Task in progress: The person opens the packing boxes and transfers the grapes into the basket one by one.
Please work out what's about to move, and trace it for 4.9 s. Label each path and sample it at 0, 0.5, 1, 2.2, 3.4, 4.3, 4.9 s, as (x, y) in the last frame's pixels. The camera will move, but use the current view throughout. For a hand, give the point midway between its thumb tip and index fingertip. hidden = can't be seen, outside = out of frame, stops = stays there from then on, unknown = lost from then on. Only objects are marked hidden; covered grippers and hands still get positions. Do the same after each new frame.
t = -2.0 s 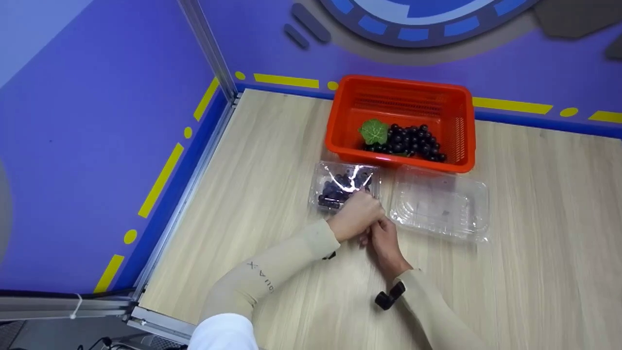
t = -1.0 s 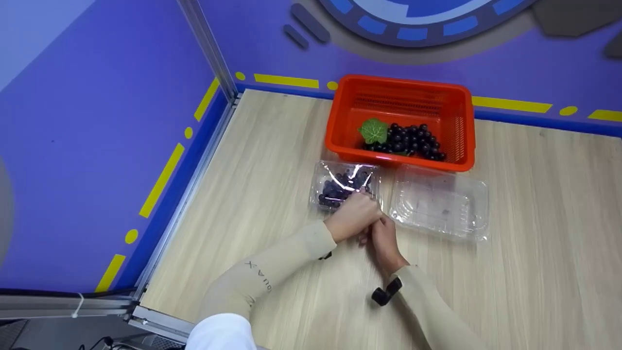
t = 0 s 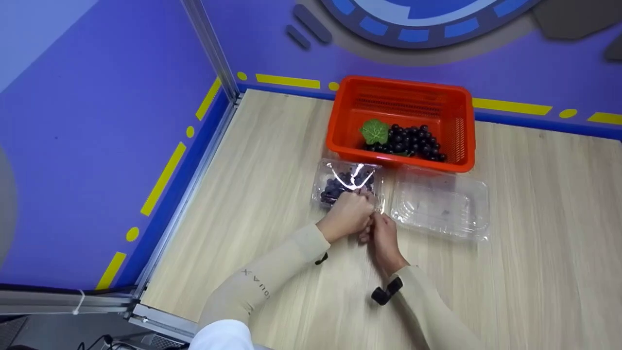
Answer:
left hand: (370, 210) (366, 200) (357, 197) (346, 190) (349, 187) (370, 179) (378, 182)

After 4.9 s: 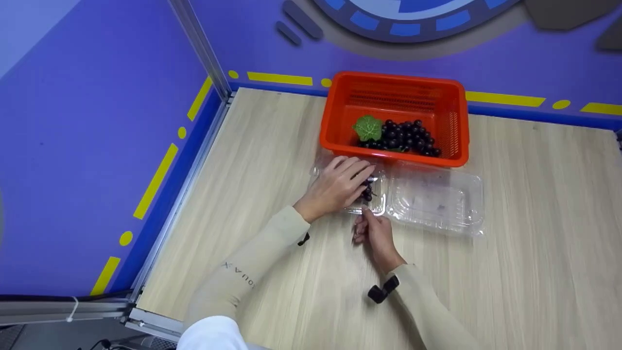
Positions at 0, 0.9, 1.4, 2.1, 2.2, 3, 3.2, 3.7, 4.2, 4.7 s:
bunch of dark purple grapes: (357, 188) (357, 188) (356, 189) (357, 193) (357, 193) (366, 186) (373, 191) (385, 179) (382, 151) (359, 136)
left hand: (373, 179) (362, 188) (355, 191) (351, 192) (352, 192) (361, 192) (367, 195) (378, 184) (375, 155) (379, 117)

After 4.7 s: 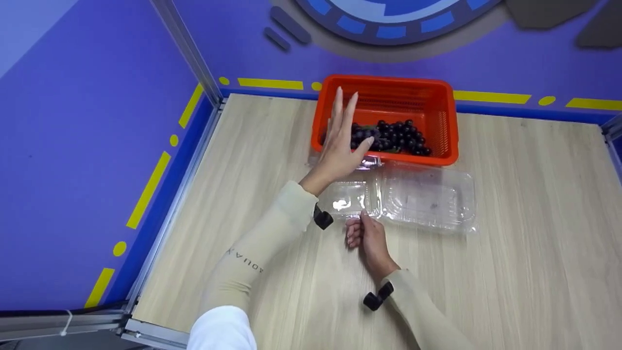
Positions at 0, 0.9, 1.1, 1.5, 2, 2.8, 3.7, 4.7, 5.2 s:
left hand: (368, 119) (334, 151) (333, 157) (328, 169) (314, 180) (316, 189) (315, 206) (317, 188) (378, 195)
right hand: (358, 221) (358, 222) (358, 222) (358, 219) (351, 218) (361, 221) (365, 222) (366, 224) (373, 228)

